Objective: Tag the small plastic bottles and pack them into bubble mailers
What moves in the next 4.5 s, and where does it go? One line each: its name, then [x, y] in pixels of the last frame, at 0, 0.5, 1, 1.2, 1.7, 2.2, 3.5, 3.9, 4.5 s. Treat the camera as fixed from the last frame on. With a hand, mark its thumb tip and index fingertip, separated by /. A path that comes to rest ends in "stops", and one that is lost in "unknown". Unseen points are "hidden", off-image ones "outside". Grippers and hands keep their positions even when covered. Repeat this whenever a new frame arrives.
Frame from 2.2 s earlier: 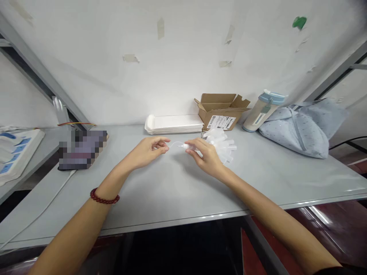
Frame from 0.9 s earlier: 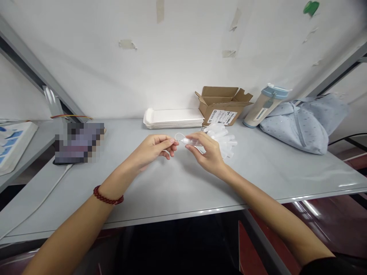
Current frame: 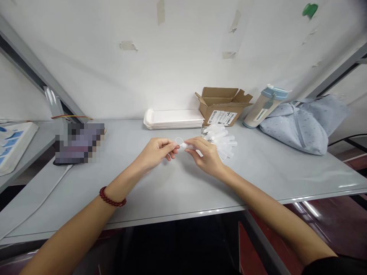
small clear plastic bottle with white cap: [189, 146] [188, 149] [186, 151] [189, 147] [183, 143] [166, 137] [166, 134] stops
small clear plastic bottle with white cap: hidden hidden hidden hidden hidden [198, 146] [190, 151] [192, 140] [190, 142]
left hand: [180, 144]/[178, 152] [182, 147]/[179, 155] [179, 149]/[178, 156] [176, 144]/[177, 150] [173, 141]/[171, 146] [159, 137]/[159, 140] [170, 143]/[171, 144] [172, 143]/[173, 145] [186, 153]/[187, 149]
right hand: [188, 148]/[183, 144] [188, 150]/[183, 147] [184, 153]/[179, 149] [184, 150]/[181, 146] [186, 150]/[185, 136] [195, 149]/[195, 146] [188, 154]/[186, 152] [191, 140]/[187, 140] [190, 140]/[186, 141]

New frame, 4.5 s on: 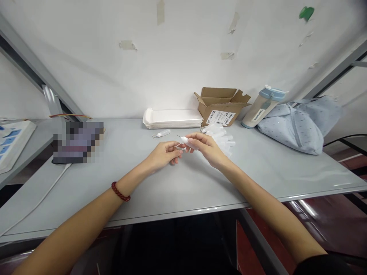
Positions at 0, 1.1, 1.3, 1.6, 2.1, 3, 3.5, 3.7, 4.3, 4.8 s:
small clear plastic bottle with white cap: [189, 141] [189, 142] [190, 142] [190, 143] [188, 145] [187, 147] [187, 146] [187, 148] [176, 144] [164, 136]
left hand: [184, 152]/[186, 148] [175, 137]/[175, 142] [177, 140]/[176, 148] [177, 140]/[176, 148] [178, 145]/[177, 151] [180, 149]/[179, 154] [180, 148]/[179, 150] [180, 151]/[179, 153] [166, 145]/[167, 147] [155, 141]/[155, 144]
right hand: [189, 139]/[185, 140] [191, 139]/[186, 142] [190, 139]/[186, 141] [190, 140]/[185, 142] [186, 143]/[185, 146] [185, 147]/[182, 147] [185, 146]/[182, 145] [184, 148]/[182, 148] [186, 143]/[184, 136] [193, 149]/[181, 144]

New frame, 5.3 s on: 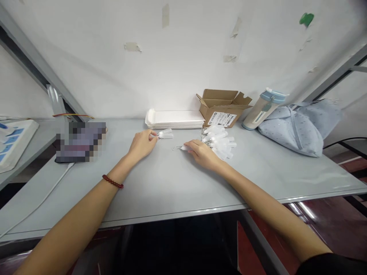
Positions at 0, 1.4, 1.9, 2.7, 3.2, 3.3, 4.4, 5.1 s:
small clear plastic bottle with white cap: [188, 148] [188, 144] [188, 145] [188, 148] [188, 147] [188, 147] [169, 140] [167, 139]
left hand: [157, 138]/[157, 137] [176, 143]/[175, 149] [176, 146]/[175, 151] [179, 149]/[178, 154] [176, 143]/[175, 150] [176, 144]/[174, 152] [158, 141]/[155, 147] [155, 138]/[154, 137]
right hand: [191, 150]/[183, 147] [189, 147]/[182, 144] [189, 149]/[181, 145] [190, 151]/[180, 148] [188, 149]/[180, 147] [188, 149]/[180, 147] [220, 132]/[214, 129] [216, 140]/[213, 135]

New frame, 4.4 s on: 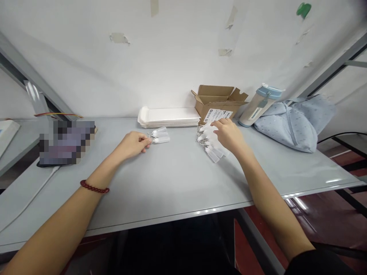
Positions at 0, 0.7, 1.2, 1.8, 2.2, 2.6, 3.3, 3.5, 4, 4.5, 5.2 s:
small clear plastic bottle with white cap: hidden [213, 136] [200, 135] [187, 143] [186, 144] [185, 146] [185, 150] [184, 150] [183, 151] [183, 148] [182, 148]
left hand: [151, 141]/[149, 147] [149, 137]/[149, 137] [163, 140]/[164, 140] [174, 146]/[174, 152] [174, 146]/[173, 152] [174, 148]/[173, 154] [175, 152]/[173, 158] [175, 152]/[173, 158] [175, 152]/[172, 159] [173, 146]/[171, 152] [173, 143]/[172, 152]
right hand: [217, 130]/[210, 127] [212, 139]/[209, 134] [199, 137]/[196, 134] [188, 146]/[182, 143] [187, 147]/[181, 144] [187, 148]/[180, 147] [186, 152]/[178, 151] [186, 152]/[178, 151] [184, 153]/[177, 152] [183, 149]/[178, 146] [185, 149]/[177, 147]

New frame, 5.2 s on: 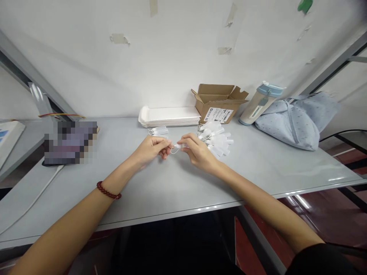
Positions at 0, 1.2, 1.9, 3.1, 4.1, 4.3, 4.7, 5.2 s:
small clear plastic bottle with white cap: [182, 146] [163, 140] stops
small clear plastic bottle with white cap: hidden [205, 136] [201, 134] [185, 143] [185, 146] [185, 146] [184, 147] [184, 143]
left hand: [173, 142]/[172, 150] [152, 137]/[150, 145] [152, 135]/[152, 141] [171, 142]/[170, 149] [175, 147]/[172, 152] [175, 148]/[173, 153] [175, 148]/[174, 153] [173, 141]/[173, 149]
right hand: [185, 148]/[177, 146] [206, 138]/[198, 136] [206, 136]/[196, 131] [186, 143]/[180, 142] [186, 144]/[181, 145] [185, 145]/[180, 146] [184, 146]/[178, 147] [185, 142]/[178, 143]

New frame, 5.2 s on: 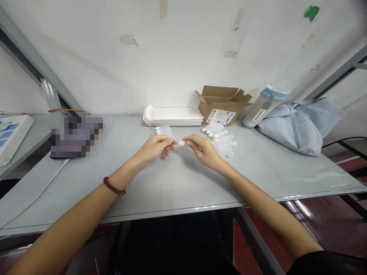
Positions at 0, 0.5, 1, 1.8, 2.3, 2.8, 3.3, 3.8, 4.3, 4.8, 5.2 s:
small clear plastic bottle with white cap: [187, 143] [188, 143] [188, 142] [166, 142] [168, 144] [168, 142] hidden hidden hidden hidden hidden
small clear plastic bottle with white cap: hidden hidden hidden hidden hidden [209, 155] [197, 147] [195, 147] [193, 150] stops
left hand: [176, 140]/[175, 148] [177, 144]/[174, 149] [171, 141]/[173, 145] [155, 144]/[152, 148] [158, 144]/[148, 145] [160, 144]/[151, 145] [177, 145]/[176, 144] [178, 148]/[180, 147] [181, 148]/[180, 151] stops
right hand: [188, 142]/[181, 142] [187, 141]/[182, 142] [189, 141]/[182, 142] [202, 138]/[200, 141] [209, 146]/[213, 151] [208, 158]/[212, 158] [195, 149]/[195, 151] [192, 146]/[194, 154] [192, 147]/[193, 156] stops

